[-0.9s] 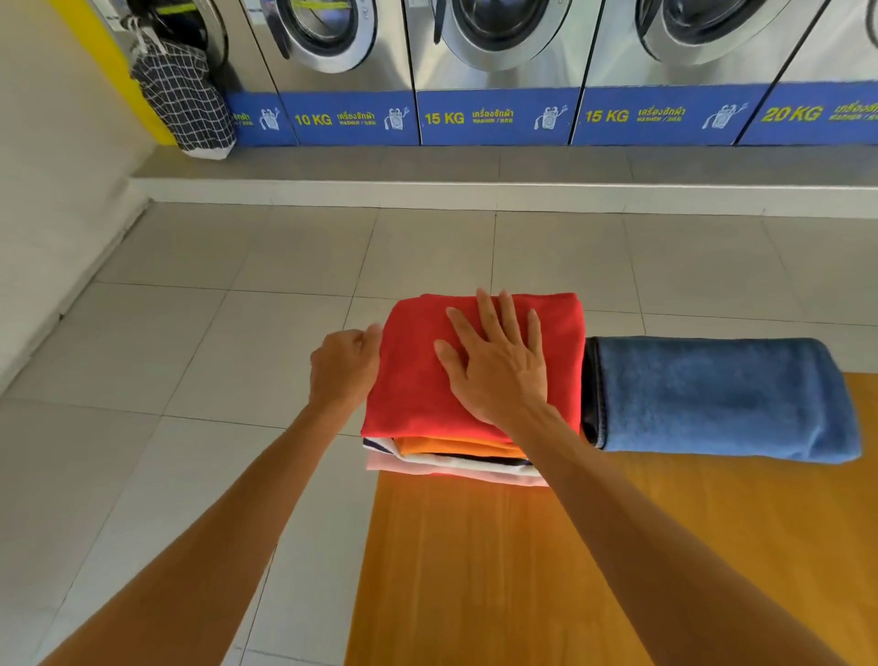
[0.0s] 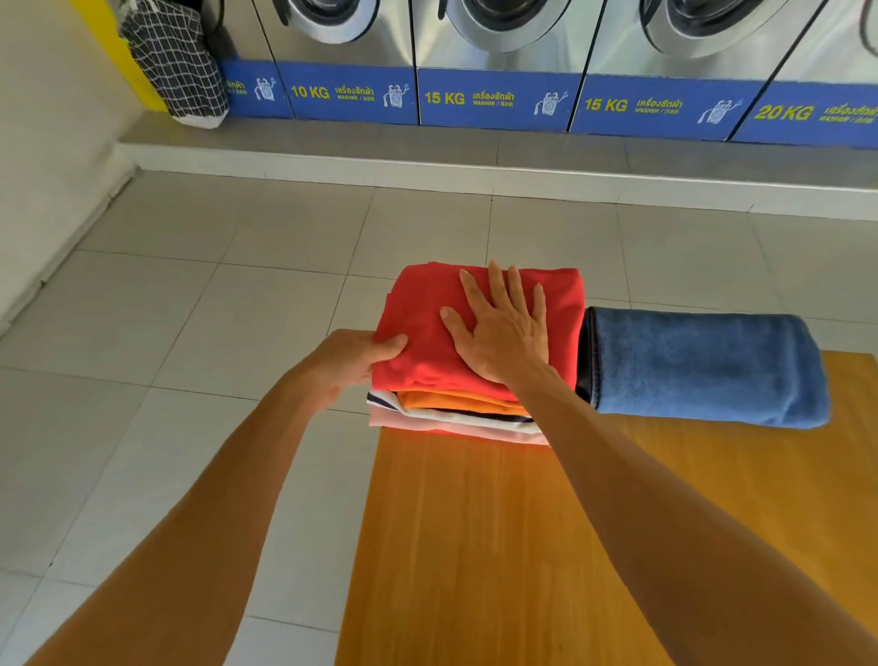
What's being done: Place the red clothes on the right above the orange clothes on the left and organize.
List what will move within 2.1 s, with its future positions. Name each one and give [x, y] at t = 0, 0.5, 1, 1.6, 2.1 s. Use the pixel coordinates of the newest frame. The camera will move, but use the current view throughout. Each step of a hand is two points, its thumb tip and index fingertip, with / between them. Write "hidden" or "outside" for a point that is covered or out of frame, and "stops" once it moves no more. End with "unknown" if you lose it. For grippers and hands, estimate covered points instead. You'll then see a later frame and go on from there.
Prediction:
left hand: [412, 332]/[401, 346] [408, 328]/[368, 315] [396, 362]/[394, 365] [428, 299]/[436, 272] [492, 347]/[462, 291]
right hand: [448, 307]/[467, 269] [557, 348]/[591, 358] [562, 359]/[537, 399] [524, 298]/[531, 263] [489, 314]/[509, 272]

